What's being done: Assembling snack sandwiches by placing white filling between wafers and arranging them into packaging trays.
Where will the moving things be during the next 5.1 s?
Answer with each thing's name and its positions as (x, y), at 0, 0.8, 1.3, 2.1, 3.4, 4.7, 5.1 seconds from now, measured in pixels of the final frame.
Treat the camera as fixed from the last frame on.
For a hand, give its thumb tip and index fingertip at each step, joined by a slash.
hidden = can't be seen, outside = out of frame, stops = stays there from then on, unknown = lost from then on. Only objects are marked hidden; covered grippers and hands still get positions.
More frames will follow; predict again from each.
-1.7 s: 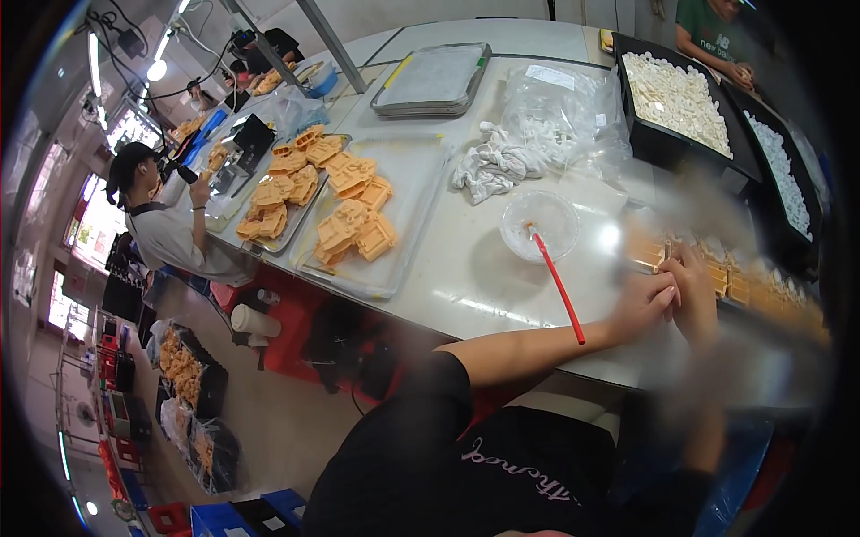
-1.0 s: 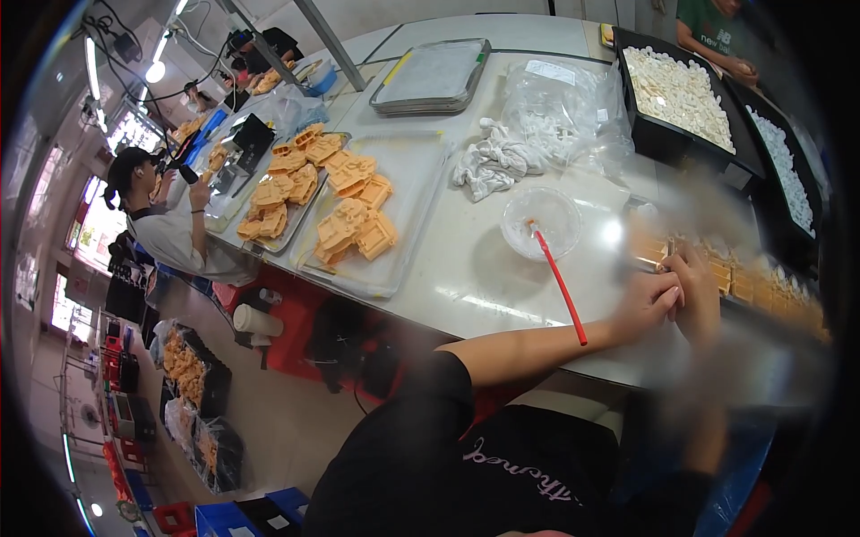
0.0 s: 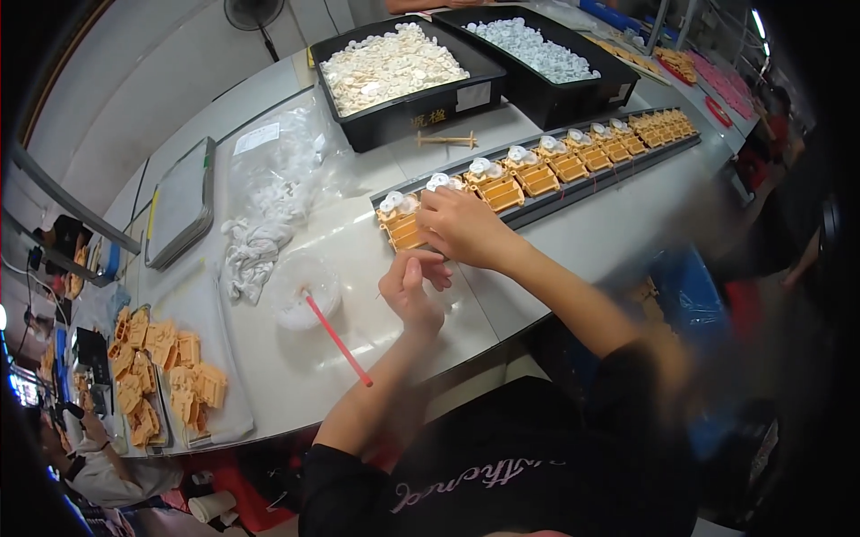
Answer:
orange plastic housing with white gears: (402, 223) (408, 224) (411, 225) (552, 361) (572, 386) (565, 376) (551, 379)
tan molded plastic cover: hidden hidden hidden hidden hidden (587, 392) (567, 385)
left hand: (408, 258)/(437, 258) (404, 220)/(413, 215) (483, 288)/(471, 264) (514, 335)/(532, 298) (534, 377)/(545, 352) (539, 371)/(550, 346) (544, 377)/(544, 352)
right hand: (428, 232)/(434, 228) (420, 224)/(412, 218) (445, 216)/(447, 210) (583, 356)/(582, 355) (624, 371)/(625, 370) (596, 379)/(593, 356) (560, 374)/(562, 354)

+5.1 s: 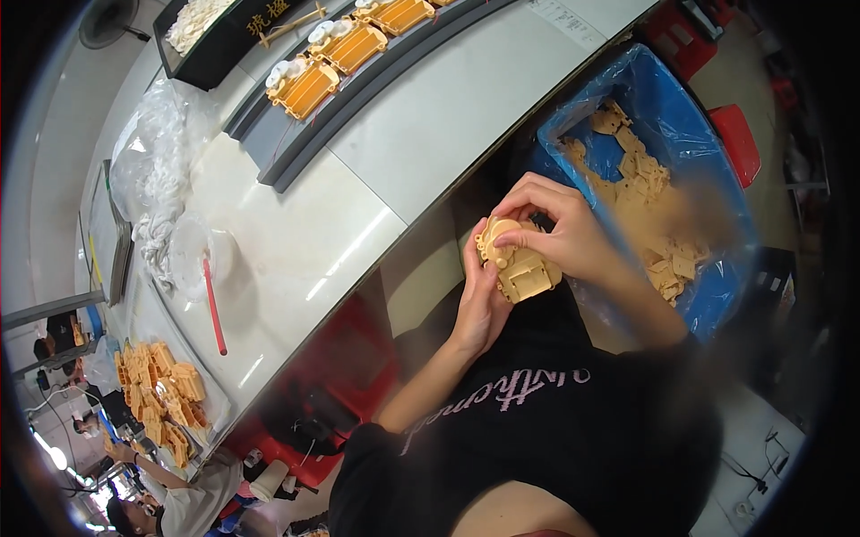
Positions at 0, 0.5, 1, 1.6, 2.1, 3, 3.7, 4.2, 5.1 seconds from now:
orange plastic housing with white gears: (494, 258) (487, 254) (484, 250) (469, 256) (489, 248) (474, 275) (435, 237) (398, 299) (159, 330)
tan molded plastic cover: (520, 260) (508, 256) (514, 251) (495, 251) (504, 262) (475, 297) (469, 226) (433, 277) (150, 344)
left hand: (488, 254)/(487, 218) (468, 259)/(472, 221) (464, 260)/(467, 219) (462, 255)/(456, 226) (479, 274)/(464, 238) (462, 313)/(437, 273) (455, 294)/(402, 262) (395, 343)/(370, 317) (143, 319)/(130, 332)
right hand: (506, 247)/(501, 220) (504, 288)/(507, 234) (511, 278)/(519, 227) (508, 274)/(505, 228) (502, 256)/(502, 225) (487, 293)/(484, 258) (468, 227)/(434, 203) (444, 303)/(423, 258) (466, 276)/(453, 259)

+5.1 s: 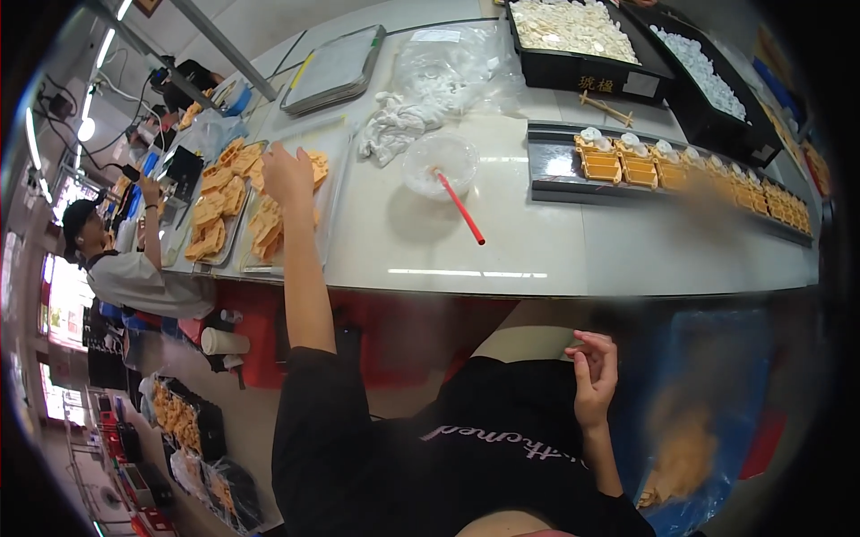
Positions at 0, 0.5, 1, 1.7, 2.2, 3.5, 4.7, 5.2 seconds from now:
white cloth rag: (400, 124) (361, 65) (273, 323) (474, 413) (606, 368) (579, 401) (597, 304) (587, 333)
left hand: (306, 149)/(284, 143) (317, 50)/(316, 41) (185, 229)/(180, 196) (402, 465)/(452, 381) (609, 361)/(639, 301) (592, 401)/(572, 410) (582, 295)/(614, 260) (570, 310)/(609, 303)
right hand: (578, 355)/(583, 338) (587, 354)/(589, 338) (359, 407)/(354, 327) (462, 498)/(447, 433) (529, 476)/(557, 386) (568, 441)/(556, 425) (560, 508)/(576, 427) (667, 471)/(661, 499)

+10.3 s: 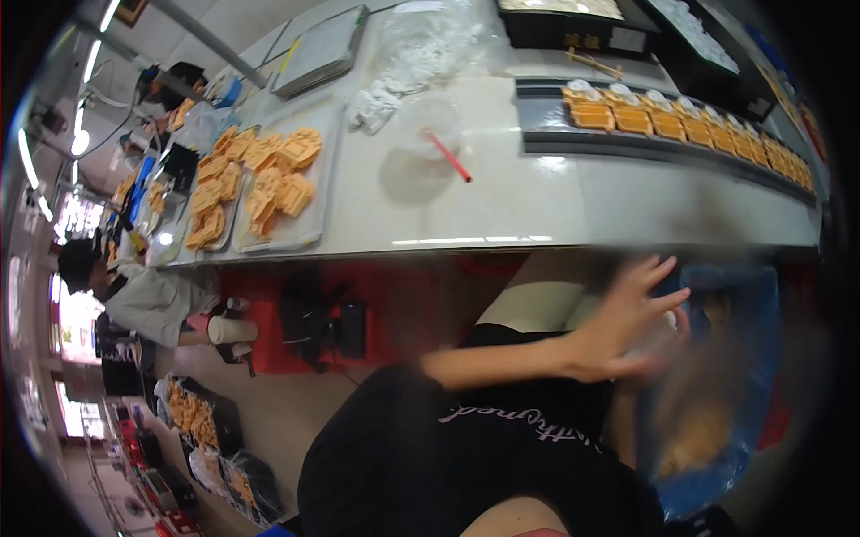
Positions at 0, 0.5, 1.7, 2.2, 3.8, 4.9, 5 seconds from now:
white cloth rag: (661, 336) (645, 380) (558, 358) (333, 205) hidden hidden hidden
orange plastic housing with white gears: (589, 109) (589, 109) (589, 109) (589, 109) (562, 198) (638, 324) (634, 324)
tan molded plastic cover: hidden hidden hidden hidden hidden (674, 348) (643, 334)
left hand: (654, 354)/(677, 310) (646, 396)/(651, 390) (565, 356)/(547, 348) (319, 207)/(328, 203) (527, 185)/(571, 177) (623, 291)/(643, 292) (625, 299)/(643, 293)
right hand: (668, 343)/(663, 312) (686, 263)/(721, 250) (632, 371)/(625, 344) (620, 316)/(614, 300) (589, 226)/(592, 220) (695, 353)/(708, 337) (652, 346)/(667, 323)

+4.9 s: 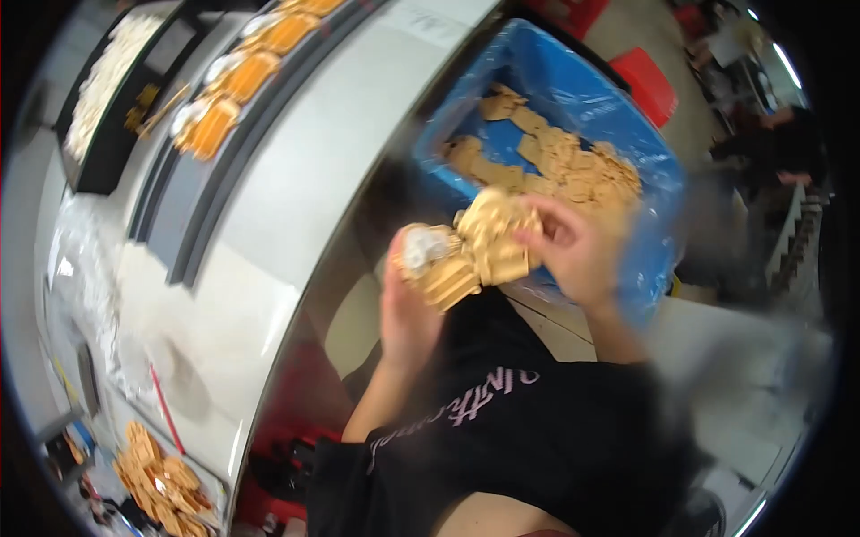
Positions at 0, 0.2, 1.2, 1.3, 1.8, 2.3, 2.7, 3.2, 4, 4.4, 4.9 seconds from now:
orange plastic housing with white gears: (437, 264) (430, 278) (412, 289) (414, 290) (405, 292) (375, 307) (337, 337) (268, 433) (138, 441) hidden hidden
tan molded plastic cover: (499, 235) (450, 273) (421, 296) (421, 298) (412, 300) (384, 317) (344, 343) (269, 432) (136, 437) (133, 447) (133, 447)
orange plastic housing with white gears: (206, 126) (206, 126) (206, 126) (206, 126) (206, 126) (206, 126) (206, 126) (206, 126) (206, 126) (219, 115) (230, 241)
left hand: (386, 268)/(410, 228) (392, 279)/(411, 231) (401, 306)/(385, 275) (402, 308)/(385, 277) (400, 316)/(380, 285) (373, 335)/(352, 303) (319, 372)/(315, 319) (282, 435)/(237, 432) (147, 434)/(132, 449) (204, 504)/(187, 496) (244, 316)/(232, 253)
right hand: (526, 213)/(523, 181) (471, 270)/(462, 228) (427, 298)/(421, 270) (425, 297)/(421, 272) (421, 300)/(413, 276) (397, 310)/(389, 281) (381, 345)/(361, 313) (349, 371)/(324, 363) (264, 189)/(249, 186) (241, 107)/(241, 108) (275, 246)/(275, 244)

